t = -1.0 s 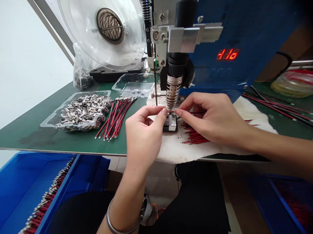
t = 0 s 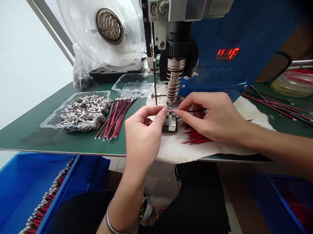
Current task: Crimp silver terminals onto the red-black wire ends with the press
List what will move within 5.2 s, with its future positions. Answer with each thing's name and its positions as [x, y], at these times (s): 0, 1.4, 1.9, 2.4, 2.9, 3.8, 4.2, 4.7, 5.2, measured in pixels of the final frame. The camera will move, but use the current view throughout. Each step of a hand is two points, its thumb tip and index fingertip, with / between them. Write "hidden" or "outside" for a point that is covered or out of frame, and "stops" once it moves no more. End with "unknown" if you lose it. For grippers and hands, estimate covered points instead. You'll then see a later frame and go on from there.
left hand: [168, 107]/[167, 111] [171, 107]/[166, 112] [169, 108]/[165, 114] [168, 108]/[165, 115] [166, 106]/[163, 113] [160, 103]/[162, 115] [158, 101]/[159, 119] stops
right hand: [175, 112]/[179, 116] [179, 112]/[176, 117] stops

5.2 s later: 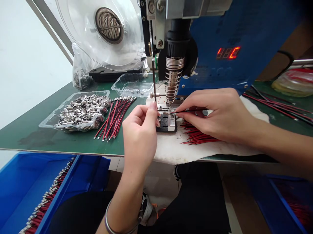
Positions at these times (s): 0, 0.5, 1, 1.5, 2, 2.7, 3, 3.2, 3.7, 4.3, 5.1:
red-black wire with silver terminal: [193, 110] [196, 123] [172, 132] [113, 109] [108, 115] hidden hidden hidden hidden hidden hidden
left hand: [156, 102]/[156, 120] [173, 134]/[187, 152] [180, 130]/[182, 142] [112, 104]/[109, 119] [107, 95]/[98, 105] [94, 109]/[89, 110] [87, 104]/[83, 105] [94, 99]/[93, 104] unknown
right hand: [180, 112]/[177, 117] [188, 120]/[189, 131] [193, 121]/[197, 132] [192, 123]/[197, 129] [195, 124]/[197, 129] [196, 125]/[199, 128] [194, 126]/[196, 128] [193, 124]/[198, 129] [195, 122]/[198, 127] [194, 124]/[197, 128] [194, 123]/[195, 128]

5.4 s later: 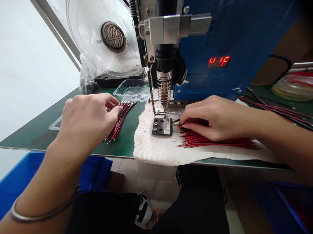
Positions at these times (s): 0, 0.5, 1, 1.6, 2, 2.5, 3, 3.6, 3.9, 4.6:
red-black wire: [196, 124] [197, 119] [199, 119] [196, 122] [187, 114] [188, 115] stops
small silver terminal: [121, 105] [159, 107] [157, 110] [157, 112] [153, 103] [162, 114] [164, 115] stops
left hand: [122, 106]/[119, 109] [160, 104]/[160, 112] [162, 107]/[156, 112] [161, 110]/[157, 112] [159, 103]/[153, 107] [163, 112]/[161, 114] [165, 112]/[163, 114] [163, 113]/[163, 115] stops
right hand: [187, 124]/[186, 129] [185, 123]/[182, 126] [188, 120]/[186, 124] [182, 126]/[188, 128] [168, 121]/[176, 123] [165, 121]/[175, 122] [170, 119]/[177, 122] stops

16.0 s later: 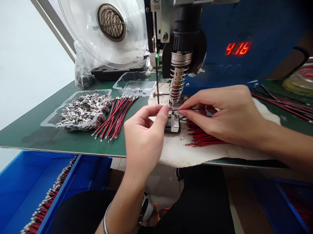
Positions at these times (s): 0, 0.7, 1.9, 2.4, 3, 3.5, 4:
left hand: [172, 107]/[168, 111] [169, 108]/[168, 113] [169, 109]/[168, 113] [169, 109]/[168, 113] [159, 101]/[162, 122] [158, 103]/[162, 122] [155, 104]/[162, 122]

